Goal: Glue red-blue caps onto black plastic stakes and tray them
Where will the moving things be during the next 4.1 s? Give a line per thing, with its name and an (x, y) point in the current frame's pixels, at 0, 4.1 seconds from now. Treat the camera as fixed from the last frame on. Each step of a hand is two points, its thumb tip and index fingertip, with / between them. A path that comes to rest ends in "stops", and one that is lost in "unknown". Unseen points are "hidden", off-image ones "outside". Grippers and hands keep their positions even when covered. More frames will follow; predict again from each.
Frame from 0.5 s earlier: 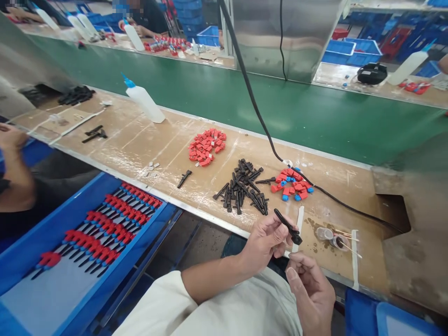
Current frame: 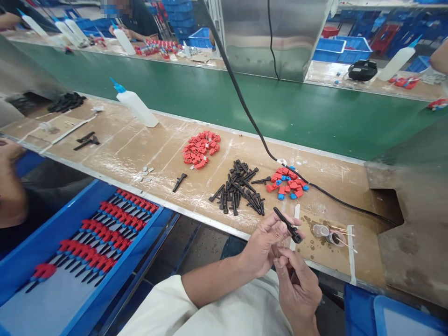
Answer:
black plastic stake: (288, 225) (189, 187)
left hand: (291, 226)/(291, 225) (269, 242)/(323, 268)

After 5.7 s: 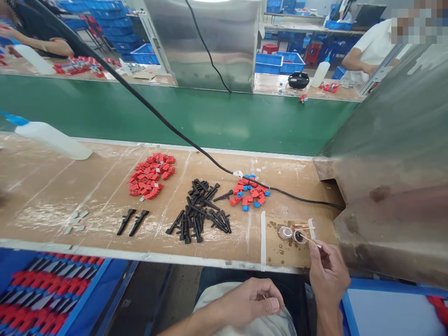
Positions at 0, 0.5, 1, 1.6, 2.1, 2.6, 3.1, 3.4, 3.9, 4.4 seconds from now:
black plastic stake: (223, 196) (223, 196) (231, 191) (260, 254) (284, 262) (286, 261) (284, 263) (282, 263) (279, 260) (277, 260)
wooden cotton swab: (310, 240) (310, 238) (310, 237) (311, 241) (319, 243) (325, 249) (310, 260) (306, 257) (293, 259) (290, 264)
left hand: (283, 311)/(285, 314) (218, 208)/(225, 208) (228, 196)/(231, 194) (263, 258)/(263, 261) (290, 259)/(291, 263) (290, 258)/(288, 257) (287, 261)/(287, 259) (286, 261)/(286, 258) (282, 258)/(281, 255) (280, 258)/(278, 254)

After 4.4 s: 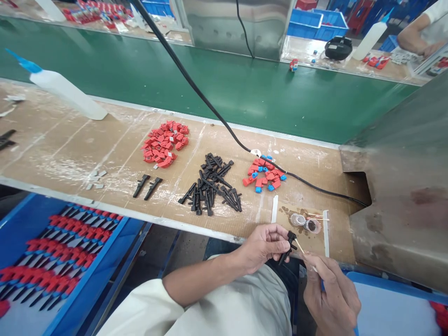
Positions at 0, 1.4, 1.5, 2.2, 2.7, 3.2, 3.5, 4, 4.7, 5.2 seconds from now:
black plastic stake: (288, 245) (277, 242) (276, 242) (272, 250) (271, 240) (265, 240) (244, 226) (235, 217) (229, 221) (233, 228)
wooden cotton swab: (303, 252) (297, 250) (300, 247) (313, 251) (320, 229) (326, 231) stops
red-blue plastic cap: hidden hidden hidden hidden hidden hidden hidden (261, 178) (272, 195) (272, 210)
left hand: (294, 245)/(288, 240) (286, 245)/(280, 238) (283, 244)/(280, 239) (275, 246)/(278, 243) (274, 239)/(279, 237) (268, 235)/(273, 233) (248, 222)/(253, 219) (237, 216)/(245, 212) (231, 219)/(242, 215) (235, 225)/(241, 220)
right hand: (307, 259)/(302, 257) (295, 254)/(295, 253) (301, 251)/(302, 251) (319, 253)/(319, 254) (321, 229)/(322, 228) (328, 236)/(343, 226) (274, 195)/(270, 192) (252, 178)/(265, 181) (268, 197)/(268, 191) (276, 207)/(270, 200)

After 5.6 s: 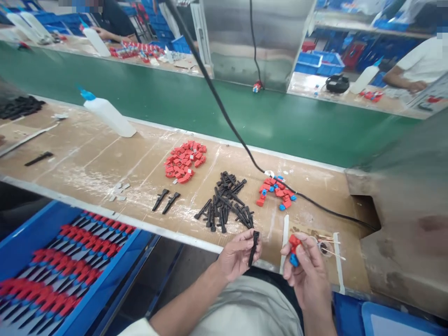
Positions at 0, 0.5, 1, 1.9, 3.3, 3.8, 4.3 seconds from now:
black plastic stake: (253, 248) (259, 241) (262, 241) (249, 238) (264, 253) stops
red-blue plastic cap: (294, 250) (283, 256) (287, 258) (275, 241) (277, 250) stops
left hand: (254, 246)/(254, 241) (261, 235)/(263, 232) (266, 235)/(266, 233) (250, 232)/(252, 228) (268, 250)/(266, 244) stops
right hand: (296, 246)/(291, 236) (282, 266)/(274, 246) (286, 268)/(275, 247) (276, 245)/(272, 240) (283, 252)/(277, 239) stops

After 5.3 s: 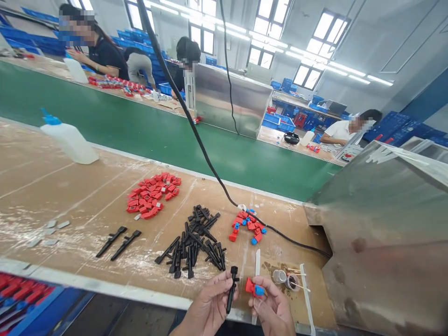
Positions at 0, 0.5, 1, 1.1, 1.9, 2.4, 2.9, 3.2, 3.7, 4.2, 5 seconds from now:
black plastic stake: (232, 288) (228, 289) (233, 294) (234, 295) (236, 301) (234, 306) (240, 305) (243, 301) (231, 319) (231, 328) (248, 288)
red-blue plastic cap: (254, 287) (250, 295) (253, 289) (254, 288) (251, 295) (249, 298) (251, 318) (247, 313) outside outside (256, 310)
left hand: (235, 281)/(232, 275) (232, 282)/(227, 278) (237, 288)/(238, 285) (239, 290)/(239, 287) (243, 304)/(238, 303) (242, 309)/(239, 307) outside/(247, 305) (237, 326)/(243, 299) outside/(235, 323) outside/(235, 325) (245, 290)/(262, 283)
right hand: (257, 300)/(253, 283) (256, 290)/(251, 283) unknown

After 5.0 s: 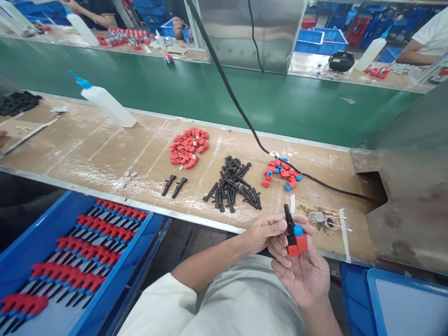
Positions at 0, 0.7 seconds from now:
black plastic stake: (289, 225) outside
red-blue plastic cap: (298, 242) outside
left hand: (288, 225)/(303, 223) (337, 283)/(350, 287)
right hand: (305, 231)/(285, 243) outside

